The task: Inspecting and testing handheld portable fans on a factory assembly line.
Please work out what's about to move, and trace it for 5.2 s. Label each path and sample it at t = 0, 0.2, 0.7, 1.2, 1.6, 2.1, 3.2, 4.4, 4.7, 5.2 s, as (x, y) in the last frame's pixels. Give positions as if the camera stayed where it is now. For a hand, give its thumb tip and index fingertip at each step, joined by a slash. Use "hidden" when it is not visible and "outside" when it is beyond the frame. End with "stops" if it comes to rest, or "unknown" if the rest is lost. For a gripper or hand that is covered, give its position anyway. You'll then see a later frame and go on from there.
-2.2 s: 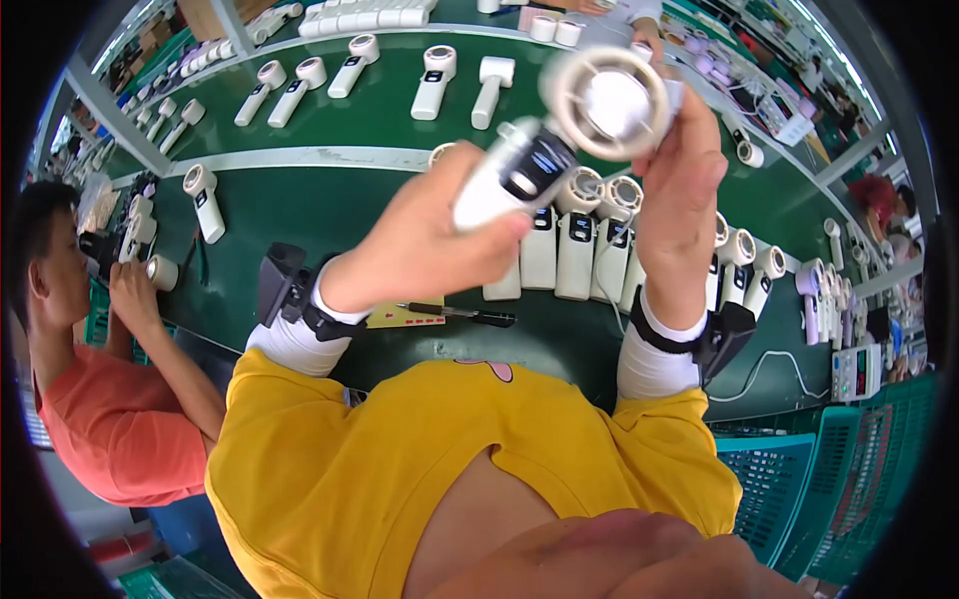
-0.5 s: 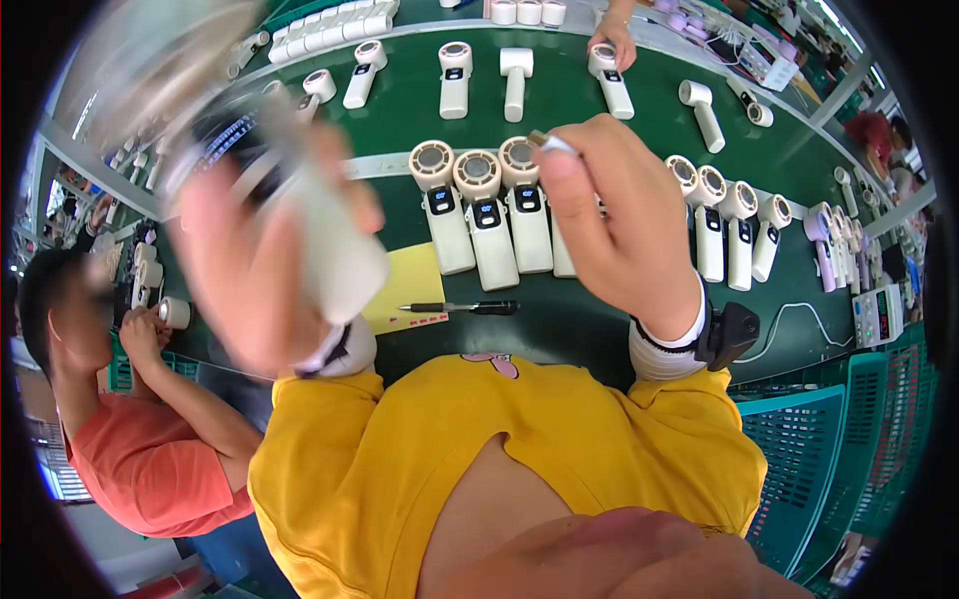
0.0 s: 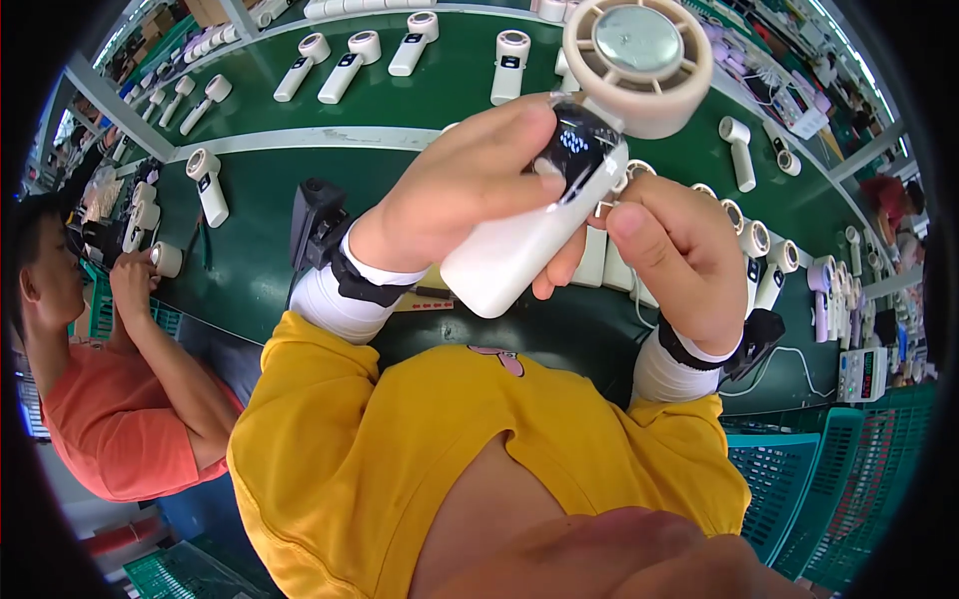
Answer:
white handheld fan: (569, 168) (579, 153) (576, 143) (119, 432) (457, 21) (489, 65) (594, 77) stops
white handheld fan: (460, 190) (460, 190) (460, 190) (460, 190) (460, 190) (460, 190) (577, 142) (128, 263) (161, 410) (540, 169)
white charging cable: (611, 208) (616, 178) (611, 183) (734, 138) (865, 228) (891, 312) (689, 75) (640, 154) (578, 172) (607, 183)
left hand: (548, 122)/(600, 169) (566, 162)/(594, 103) (564, 187)/(584, 85) (212, 533)/(76, 344) (463, 47)/(469, 19) (496, 76)/(490, 72) (550, 224)/(533, 202) (162, 425)/(120, 273) (233, 506)/(108, 325) (514, 201)/(578, 137)
right hand: (623, 217)/(615, 246) (608, 200)/(599, 226) (624, 176)/(603, 209) (749, 152)/(713, 172) (863, 238)/(842, 222) (901, 333)/(869, 305) (741, 114)/(659, 63) (650, 169)/(639, 141) (592, 183)/(585, 165) (617, 195)/(607, 203)

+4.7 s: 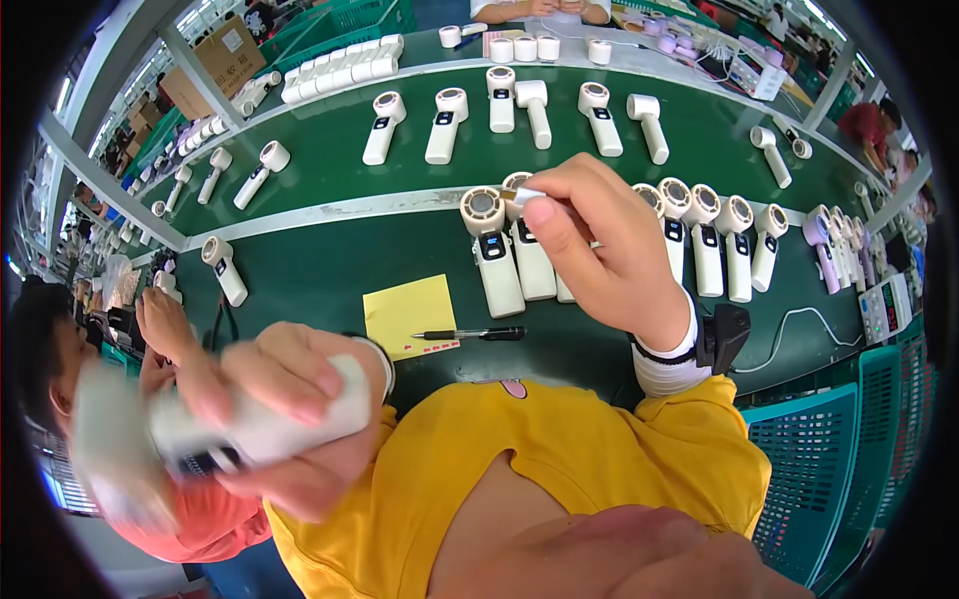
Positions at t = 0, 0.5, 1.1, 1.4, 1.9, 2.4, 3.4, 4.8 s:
white handheld fan: (210, 434) (500, 202) (500, 171) (463, 172) (177, 386) (368, 142) (397, 121) (397, 121)
white handheld fan: (599, 118) (599, 118) (599, 118) (599, 118) (599, 118) (599, 118) (672, 128) (510, 192)
white charging cable: (524, 196) (547, 198) (524, 184) (531, 183) (603, 130) (776, 124) (699, 166) hidden
left hand: (272, 491)/(177, 343) (474, 232)/(520, 168) (476, 221)/(483, 143) (457, 212)/(451, 120) (199, 421)/(149, 310) (381, 148)/(371, 140) (400, 155)/(416, 144) (492, 256)/(473, 199)
right hand: (535, 202)/(530, 189) (554, 206)/(554, 215) (524, 189)/(529, 209) (546, 181)/(542, 190) (614, 123)/(605, 133) (764, 118)/(760, 130) (660, 137)/(675, 136) (587, 88)/(555, 70)

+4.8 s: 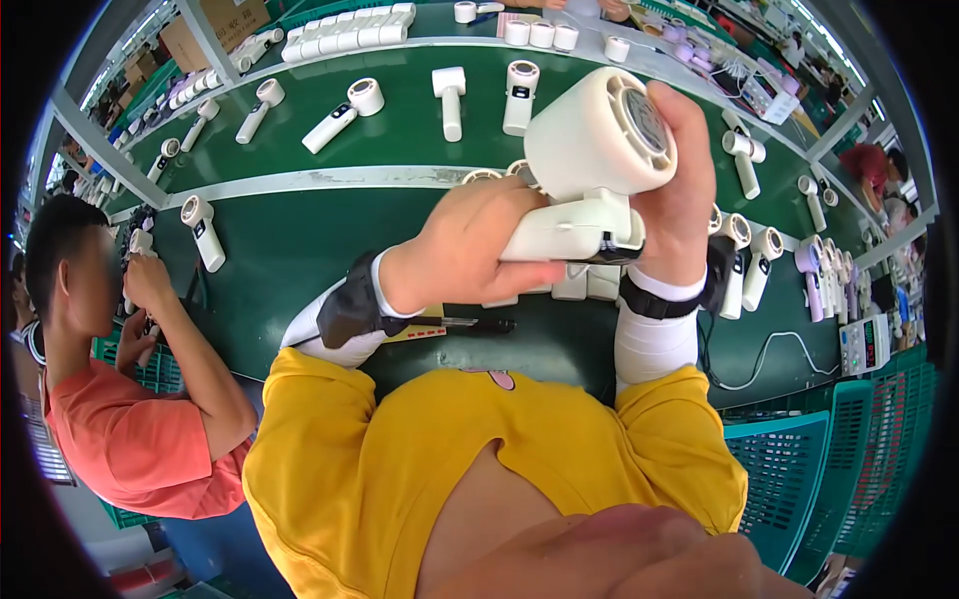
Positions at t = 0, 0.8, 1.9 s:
white handheld fan: (587, 195) (148, 421) (490, 139)
white charging cable: hidden (624, 124) (525, 168)
left hand: (559, 258)/(550, 195) (189, 539)/(70, 373) (476, 205)/(474, 85)
right hand: (712, 124)/(671, 90) (632, 133)/(638, 134) (527, 167)/(532, 191)

